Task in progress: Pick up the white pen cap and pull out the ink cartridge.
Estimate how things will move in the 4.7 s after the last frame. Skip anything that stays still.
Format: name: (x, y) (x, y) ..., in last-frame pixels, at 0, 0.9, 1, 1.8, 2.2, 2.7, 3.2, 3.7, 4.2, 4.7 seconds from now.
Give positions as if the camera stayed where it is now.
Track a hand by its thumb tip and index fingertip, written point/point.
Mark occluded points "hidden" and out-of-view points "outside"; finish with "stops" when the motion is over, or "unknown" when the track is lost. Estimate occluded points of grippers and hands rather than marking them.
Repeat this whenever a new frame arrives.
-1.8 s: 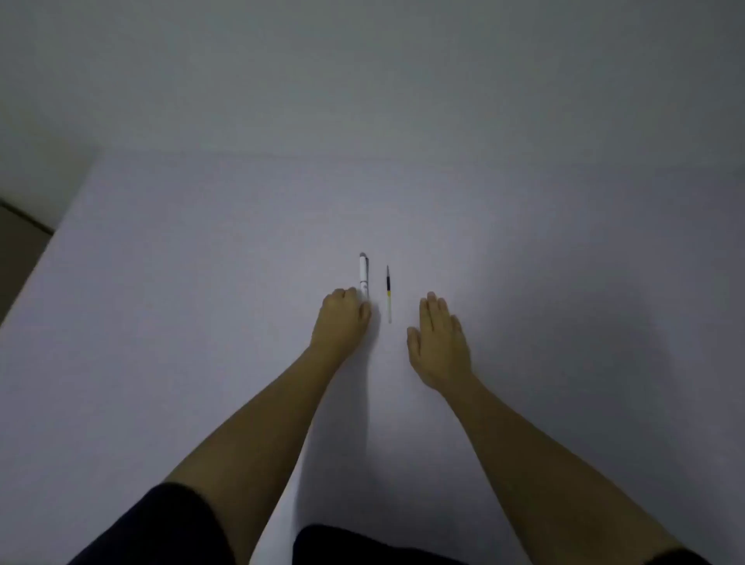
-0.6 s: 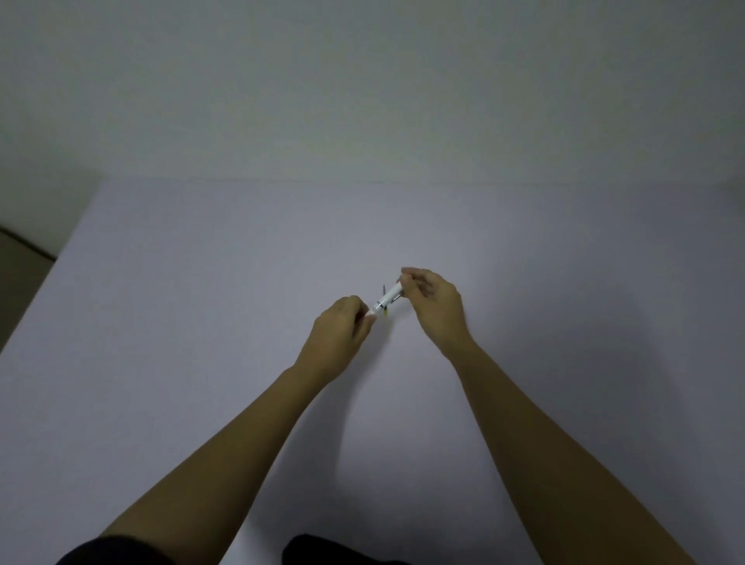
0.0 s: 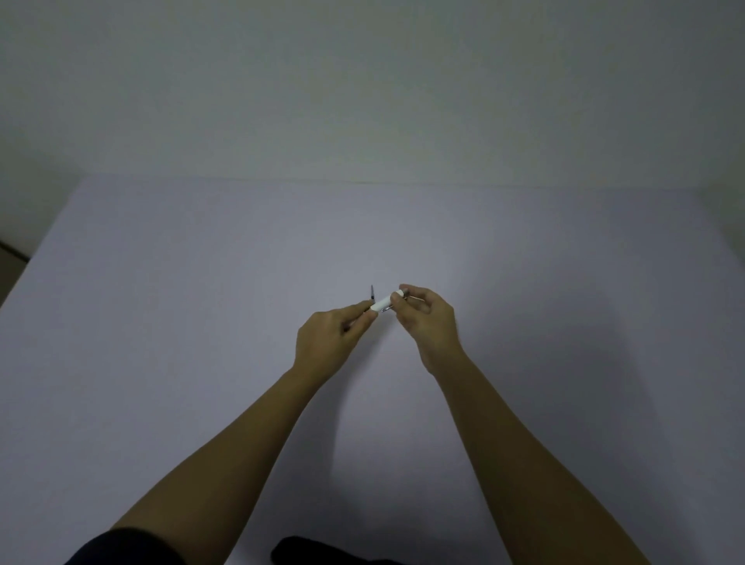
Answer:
white pen barrel: (365, 312) (341, 314) (339, 312) (351, 316) (353, 322) (358, 324) (355, 324) (354, 323) (352, 321) (350, 318)
white pen cap: (387, 302) (405, 334) stops
silver pen tip section: hidden (361, 297) (359, 298) (375, 316) (376, 325) (384, 328) (388, 326) (389, 325) (381, 323) (374, 321)
left hand: (372, 309)/(372, 297) (352, 305)/(347, 296) (349, 305)/(345, 296) (353, 319)/(342, 328) (354, 323)/(347, 329) (360, 328)/(354, 327) (357, 329)/(351, 325) (355, 328)/(347, 324) (353, 327)/(343, 328) (350, 322)/(343, 330)
right hand: (394, 296)/(398, 289) (405, 325)/(413, 318) (404, 324)/(414, 318) (378, 310)/(379, 317) (374, 317)/(375, 327) (379, 319)/(383, 325) (379, 332)/(384, 326) (375, 314)/(381, 316) (379, 302)/(384, 328) (375, 308)/(387, 310)

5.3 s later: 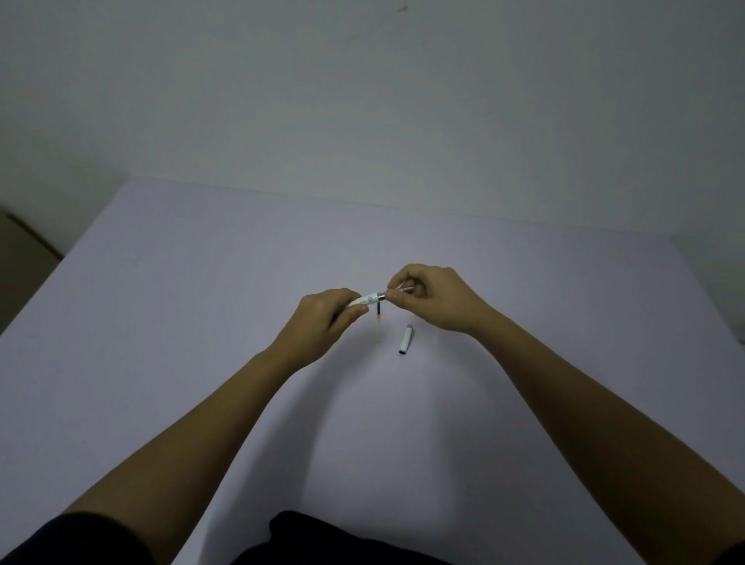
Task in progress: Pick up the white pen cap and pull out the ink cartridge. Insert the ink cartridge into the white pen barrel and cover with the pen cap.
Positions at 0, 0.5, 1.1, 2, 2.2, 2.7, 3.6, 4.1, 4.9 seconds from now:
white pen barrel: (361, 302) (353, 307) (353, 300) (358, 312) (353, 316) (342, 281) (336, 279) (343, 292) (361, 290)
silver pen tip section: (393, 292) (416, 257) (422, 337) (425, 344) stops
white ink cartridge: hidden (373, 286) (368, 279) (372, 287) (394, 270) (390, 313) stops
black and yellow ink cartridge: (378, 316) (378, 316) (378, 316) (378, 316) (378, 316) (378, 316) (377, 308) (379, 261) (386, 261)
left hand: (362, 304)/(360, 309) (355, 308)/(361, 321) (350, 304)/(359, 314) (359, 314)/(365, 326) (351, 318)/(360, 326) (340, 287)/(340, 279) (335, 285)/(332, 278) (340, 295)/(341, 289) (358, 293)/(361, 286)
right hand: (385, 294)/(388, 293) (405, 261)/(404, 259) (418, 342)/(427, 342) (378, 276)/(371, 274) (403, 260)/(399, 257) (392, 302)/(397, 300) (381, 309)/(384, 307) (380, 265)/(381, 263) (393, 255)/(388, 263)

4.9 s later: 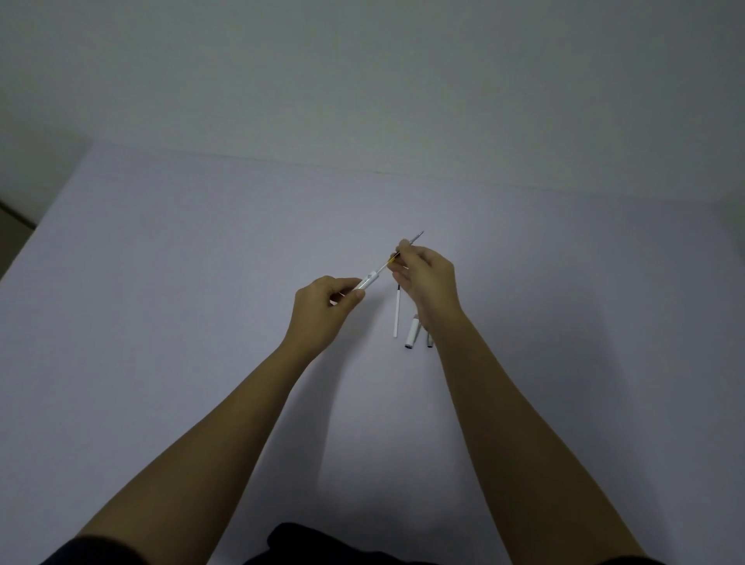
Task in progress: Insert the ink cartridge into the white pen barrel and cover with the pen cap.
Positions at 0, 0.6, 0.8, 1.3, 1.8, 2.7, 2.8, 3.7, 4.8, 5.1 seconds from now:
white pen barrel: (362, 284) (364, 277) (365, 278) (359, 285) (366, 291) (372, 287) (371, 288) (360, 296) (366, 300) (366, 300)
silver pen tip section: (430, 338) (430, 338) (430, 338) (435, 278) (427, 252) (403, 270) (402, 277) (394, 289) (401, 292) (402, 293)
black and yellow ink cartridge: (392, 259) (386, 258) (386, 257) (380, 267) (390, 275) hidden hidden hidden hidden hidden
left hand: (359, 289)/(362, 279) (361, 282)/(364, 272) (361, 281)/(363, 272) (356, 289)/(359, 281) (362, 294)/(366, 283) (368, 291)/(375, 281) (365, 290)/(374, 282) (353, 298)/(363, 289) (358, 302)/(370, 293) (357, 303)/(370, 293)
right hand: (400, 244)/(393, 253) (442, 285)/(440, 289) (439, 322)/(453, 321) (433, 277)/(433, 274) (430, 251)/(430, 248) (405, 271)/(405, 266) (400, 279)/(403, 276) (403, 282)/(399, 296) (394, 299)/(397, 287) (396, 301)/(401, 296)

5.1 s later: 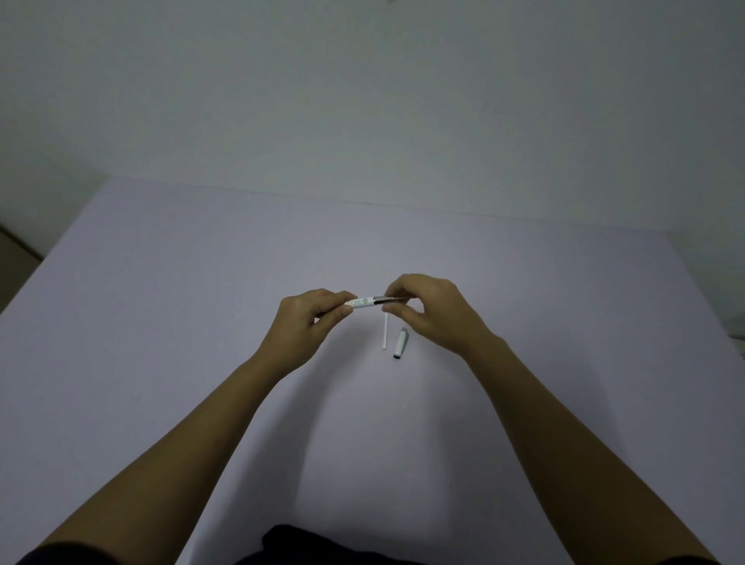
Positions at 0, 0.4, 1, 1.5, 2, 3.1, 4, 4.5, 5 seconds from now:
white pen barrel: (357, 303) (360, 301) (364, 300) (359, 305) (347, 292) (347, 298) (352, 298) (357, 302) (357, 319)
white pen cap: (400, 343) (400, 343) (400, 343) (400, 343) (401, 343) (404, 285) (382, 289) (380, 284) (361, 294)
silver pen tip section: (389, 299) (390, 298) (391, 297) (386, 302) (378, 286) (375, 292) hidden hidden hidden
left hand: (350, 305)/(360, 297) (352, 303)/(363, 295) (356, 302)/(366, 295) (350, 306)/(359, 297) (339, 294)/(347, 286) (337, 300)/(345, 292) (343, 301)/(348, 292) (351, 304)/(351, 306) (358, 323)/(353, 334)
right hand: (383, 304)/(387, 301) (387, 295)/(391, 298) (390, 283)/(395, 302) (388, 278)/(384, 295) (401, 339)/(409, 343) (411, 280)/(415, 281) (388, 284)/(391, 283) (381, 278)/(385, 278) (400, 320)/(406, 305)

